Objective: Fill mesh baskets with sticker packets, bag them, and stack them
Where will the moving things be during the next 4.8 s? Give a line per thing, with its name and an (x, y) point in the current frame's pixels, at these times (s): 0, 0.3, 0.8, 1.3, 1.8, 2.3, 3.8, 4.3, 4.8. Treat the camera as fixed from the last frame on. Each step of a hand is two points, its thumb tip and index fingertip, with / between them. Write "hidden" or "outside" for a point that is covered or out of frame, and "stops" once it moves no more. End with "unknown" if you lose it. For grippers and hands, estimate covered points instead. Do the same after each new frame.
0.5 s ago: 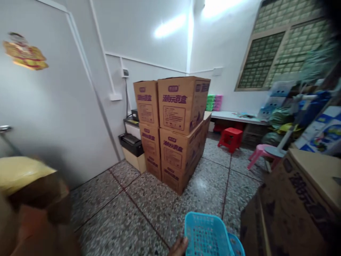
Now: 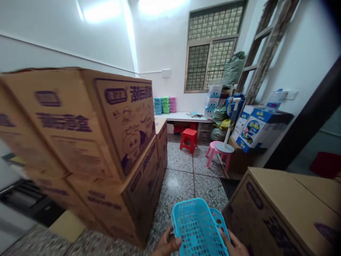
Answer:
blue mesh basket: (196, 229) (186, 166) (182, 136) (181, 122) (174, 114) (175, 114) (179, 115) stops
blue perforated basket lid: hidden (202, 170) (199, 141) (199, 128) (189, 118) (184, 116) stops

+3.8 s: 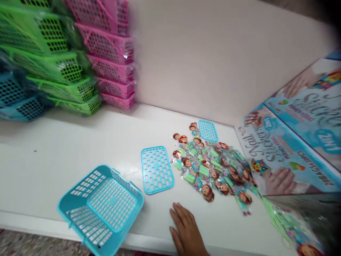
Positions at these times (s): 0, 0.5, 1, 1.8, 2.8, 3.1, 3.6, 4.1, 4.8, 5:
bunch of cartoon sticker packets: hidden hidden (194, 228) (187, 233) (178, 227) (183, 223) (176, 220) (186, 220) (185, 224) (188, 218)
right hand: (174, 228)/(170, 211) (202, 191)/(203, 181) (202, 214)/(197, 215) (198, 219)/(190, 208) (187, 172)/(185, 173) (187, 203)/(187, 212) (185, 151)/(180, 149) (192, 168)/(193, 164) (201, 156)/(198, 155) (196, 180)/(192, 180)

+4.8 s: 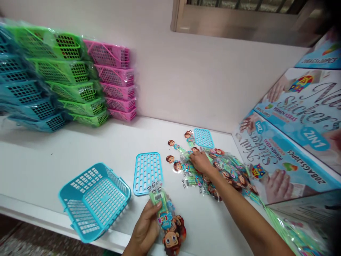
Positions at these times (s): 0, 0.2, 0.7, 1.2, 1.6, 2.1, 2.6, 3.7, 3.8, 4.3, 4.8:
bunch of cartoon sticker packets: (167, 220) (170, 214) (170, 235) stops
left hand: (163, 203)/(163, 191) (164, 199)/(164, 187) (167, 213)/(168, 200) (168, 215)/(167, 198) (170, 212)/(167, 195) (173, 215)/(172, 200) (173, 215)/(173, 202) (171, 210)/(173, 213) (169, 209)/(172, 210) (166, 209)/(171, 202) (168, 211)/(171, 199)
right hand: (191, 159)/(189, 159) (182, 179)/(179, 180) (199, 185)/(192, 179) (194, 187)/(191, 186) (176, 207)/(172, 210) (229, 176)/(227, 173) (206, 184)/(202, 180) (199, 198)/(192, 185) (206, 177)/(207, 166) (203, 173)/(207, 174) (183, 199)/(182, 208)

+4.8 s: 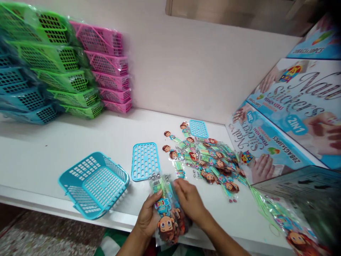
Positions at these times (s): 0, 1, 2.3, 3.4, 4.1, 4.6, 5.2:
bunch of cartoon sticker packets: (167, 210) (162, 207) (160, 197) (159, 190) (159, 209) (157, 207) (155, 202)
left hand: (164, 191)/(167, 182) (157, 190)/(161, 189) (156, 178)/(161, 176) (156, 181)/(160, 179) (153, 188)/(159, 185) (150, 187)/(160, 182) (149, 183)/(159, 181)
right hand: (178, 181)/(177, 188) (184, 155)/(181, 150) (168, 161)/(163, 158) (183, 143)/(180, 141) (173, 177)/(172, 177) (164, 180)/(166, 184) (169, 144)/(170, 144)

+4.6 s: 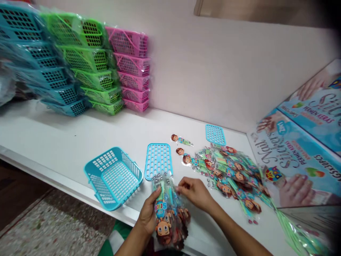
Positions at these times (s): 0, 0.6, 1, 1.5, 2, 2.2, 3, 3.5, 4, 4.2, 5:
bunch of cartoon sticker packets: (168, 210) (167, 204) (178, 215) (176, 216) (177, 222) (174, 217) (181, 226) (181, 219) stops
right hand: (178, 184)/(179, 188) (183, 146)/(184, 146) (182, 205)/(173, 202) (201, 164)/(199, 162) (186, 214)/(173, 208) (189, 165)/(187, 158) (189, 217)/(179, 211) (228, 173)/(224, 171) (209, 180)/(203, 180) (228, 166)/(226, 158) (195, 194)/(191, 193)

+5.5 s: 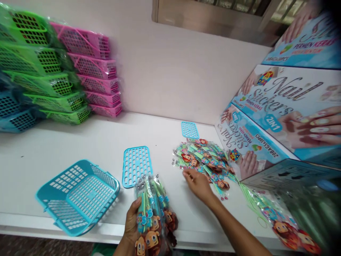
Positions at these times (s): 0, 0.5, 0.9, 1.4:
right hand: (186, 173)/(186, 175) (202, 163)/(201, 164) (173, 198)/(170, 201) (145, 227)/(151, 202)

